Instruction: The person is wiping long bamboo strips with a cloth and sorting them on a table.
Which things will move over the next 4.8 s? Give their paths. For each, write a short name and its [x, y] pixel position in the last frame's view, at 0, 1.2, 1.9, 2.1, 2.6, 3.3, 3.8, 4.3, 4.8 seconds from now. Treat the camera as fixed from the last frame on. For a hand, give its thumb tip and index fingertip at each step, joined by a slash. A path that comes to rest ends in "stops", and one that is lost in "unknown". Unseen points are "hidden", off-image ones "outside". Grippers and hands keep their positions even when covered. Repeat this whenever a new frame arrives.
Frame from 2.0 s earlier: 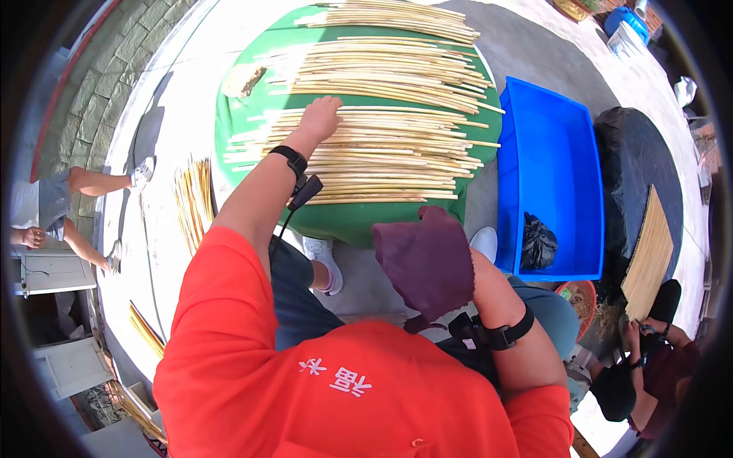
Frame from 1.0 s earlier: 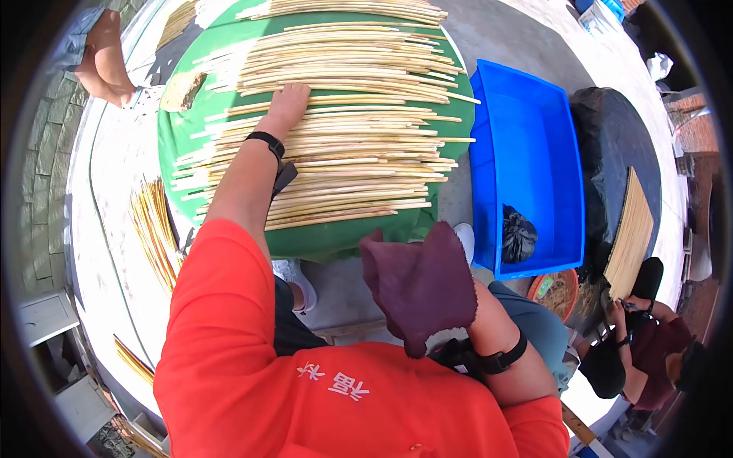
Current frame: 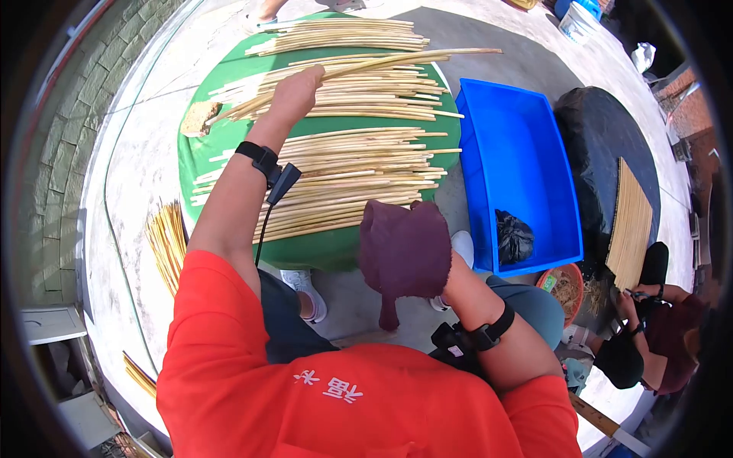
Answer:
dark purple cloth: [404, 252] [378, 203] [387, 214] [416, 200] [489, 183] [441, 211] [526, 182] [432, 223] [439, 229]
small bunch of bamboo strips: [353, 68] [383, 122] [396, 145] [426, 172] [410, 143] [453, 166] [481, 207] [457, 158] [457, 197]
left hand: [317, 83]/[318, 76] [349, 220]/[365, 202] [380, 232]/[395, 209] [387, 241]/[398, 226] [384, 207]/[379, 202] [415, 227]/[415, 234] [390, 262]/[383, 263] [397, 245]/[393, 233] [411, 242]/[419, 250]
right hand: [390, 274]/[379, 237] [352, 208]/[350, 177] [398, 171]/[389, 164] [447, 149]/[434, 146] [450, 161]/[443, 164] [402, 211]/[400, 199] [542, 148]/[529, 146] [389, 212]/[398, 210] [426, 210]/[424, 207]

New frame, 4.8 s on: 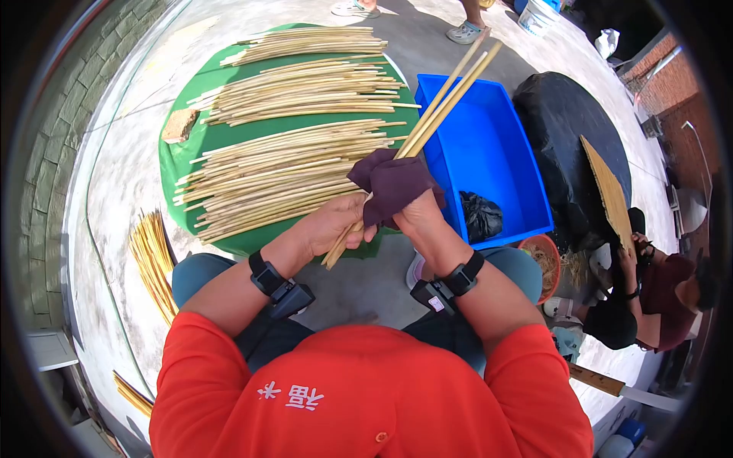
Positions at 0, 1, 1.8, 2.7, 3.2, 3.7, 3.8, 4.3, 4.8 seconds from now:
dark purple cloth: [394, 183] [419, 163] [484, 135] [348, 238] [358, 241] [349, 238] [354, 235] [349, 234] [368, 227]
small bunch of bamboo strips: [407, 155] [413, 153] [432, 170] [328, 195] [264, 170] [279, 160] [283, 158] [294, 168] [243, 160]
left hand: [370, 198]/[380, 209] [360, 209]/[357, 223] [363, 240]/[353, 242] [316, 139]/[338, 158] [232, 122]/[254, 122] [290, 149]/[306, 154] [291, 148]/[309, 153] [307, 154]/[321, 161] [231, 124]/[246, 130]
right hand: [380, 168]/[378, 166] [401, 145]/[400, 142] [496, 108]/[480, 108] [330, 212]/[326, 211] [362, 256]/[351, 253] [347, 256]/[343, 251] [344, 249]/[341, 245] [319, 224]/[321, 227] [357, 248]/[351, 239]

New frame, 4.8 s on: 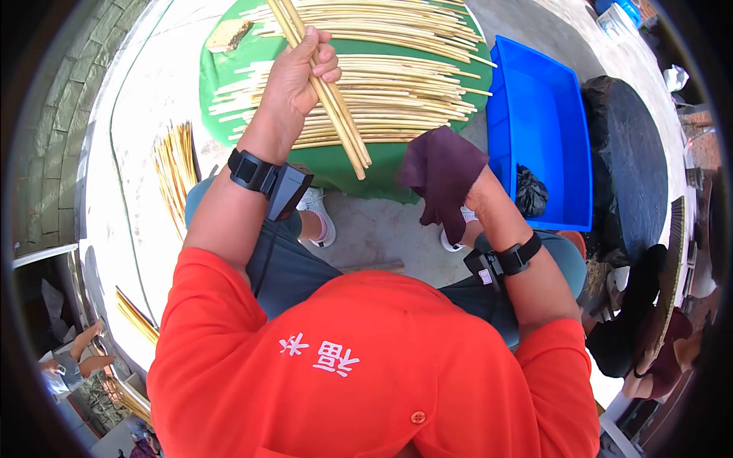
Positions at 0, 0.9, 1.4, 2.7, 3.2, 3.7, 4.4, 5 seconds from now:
dark purple cloth: [442, 172] [470, 126] [471, 129] [513, 109] [461, 128] [423, 174] [422, 183] [422, 187]
small bunch of bamboo strips: [314, 66] [475, 112] [473, 115] [462, 140] [465, 89] [399, 113] [330, 86] [247, 11]
left hand: [307, 24]/[325, 34] [448, 154]/[450, 155] [446, 155]/[455, 156] [430, 178]/[432, 179] [416, 104]/[415, 107] [399, 67]/[423, 85] [288, 22]/[314, 39] outside/[277, 15]
right hand: [425, 191]/[421, 180] [470, 104]/[467, 109] [460, 107]/[457, 109] [520, 85]/[514, 82] [458, 132]/[459, 122] [416, 173]/[409, 167] [416, 181]/[417, 175] [423, 192]/[420, 186]

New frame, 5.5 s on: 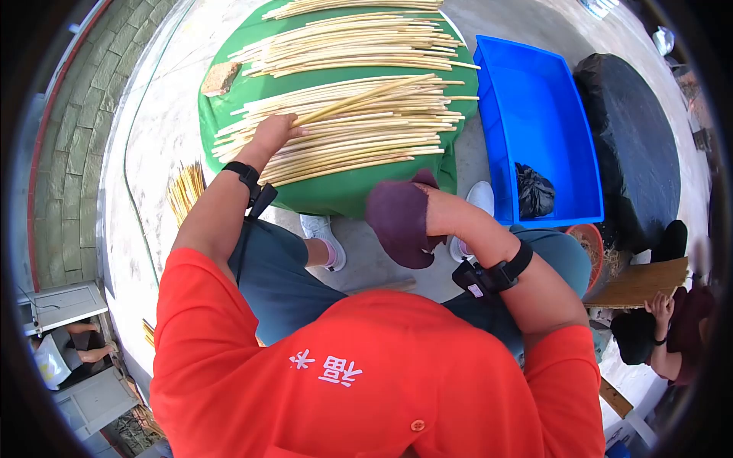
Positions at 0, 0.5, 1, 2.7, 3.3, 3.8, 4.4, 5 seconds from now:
dark purple cloth: [401, 218] [398, 215] [395, 213] [396, 166] [377, 186] [430, 139] [459, 133] [470, 126]
small bunch of bamboo strips: [330, 112] [344, 116] [341, 114] hidden hidden hidden hidden hidden
small bunch of bamboo strips: hidden hidden hidden [317, 4] [302, 52] [364, 38] [502, 95] [486, 91]
left hand: [308, 131]/[293, 123] [298, 139]/[290, 124] [296, 120]/[286, 105] [316, 16]/[311, 14] [329, 64]/[332, 56] [381, 92]/[384, 87] [432, 176]/[437, 177] [414, 160]/[415, 153]
right hand: [393, 235]/[390, 231] [385, 229]/[381, 226] [389, 226]/[390, 222] [378, 153]/[371, 147] [391, 125]/[360, 147] [414, 122]/[404, 127] [490, 84]/[488, 84] [468, 92]/[468, 86]

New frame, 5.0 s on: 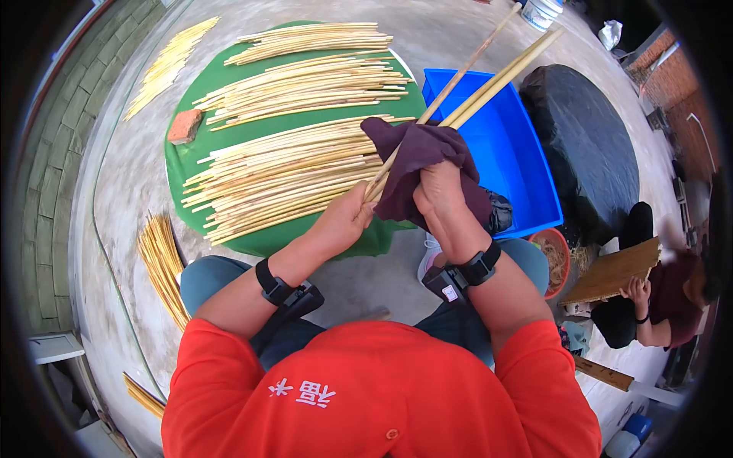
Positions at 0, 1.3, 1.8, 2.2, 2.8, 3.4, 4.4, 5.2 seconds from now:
dark purple cloth: [421, 163] [458, 138] [487, 126] [394, 193] [392, 183] [507, 138] [391, 194] [512, 133]
small bunch of bamboo strips: [433, 128] [444, 146] [441, 153] [430, 150] [418, 147] [414, 164] [428, 136] [413, 179]
left hand: [374, 199]/[374, 192] [358, 222]/[363, 212] [347, 220]/[344, 222] [374, 206]/[359, 200] [379, 212]/[380, 224] [301, 209]/[297, 208] [378, 206]/[381, 227] [314, 216]/[299, 230]
right hand: [417, 132]/[417, 126] [485, 102]/[480, 103] [502, 99]/[490, 94] [379, 171]/[382, 163] [392, 168]/[390, 162] [539, 114]/[538, 110] [389, 181]/[387, 171] [559, 112]/[543, 102]

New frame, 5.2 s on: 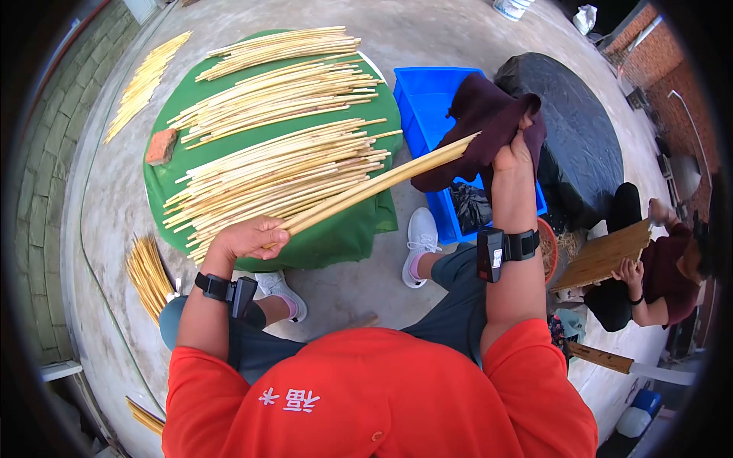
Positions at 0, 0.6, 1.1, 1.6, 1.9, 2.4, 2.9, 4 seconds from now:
dark purple cloth: [483, 126] [392, 142] [352, 199] [395, 133] [361, 172] [365, 174] [380, 199] [368, 183]
small bunch of bamboo strips: [380, 183] [340, 108] [387, 140] [293, 112] [316, 124] [291, 122] [336, 122] [331, 116]
left hand: [286, 229]/[274, 244] [313, 192]/[309, 196] [348, 222]/[353, 228] [308, 181]/[313, 188] [336, 195]/[331, 186] [323, 191]/[322, 184] [335, 189]/[336, 187] [319, 174]/[318, 174]
right hand: [531, 100]/[513, 92] [419, 120]/[393, 116] [348, 173]/[351, 164] [392, 150]/[387, 115] [346, 180]/[343, 141] [352, 156]/[353, 131] [341, 186]/[332, 159] [345, 207]/[339, 197]

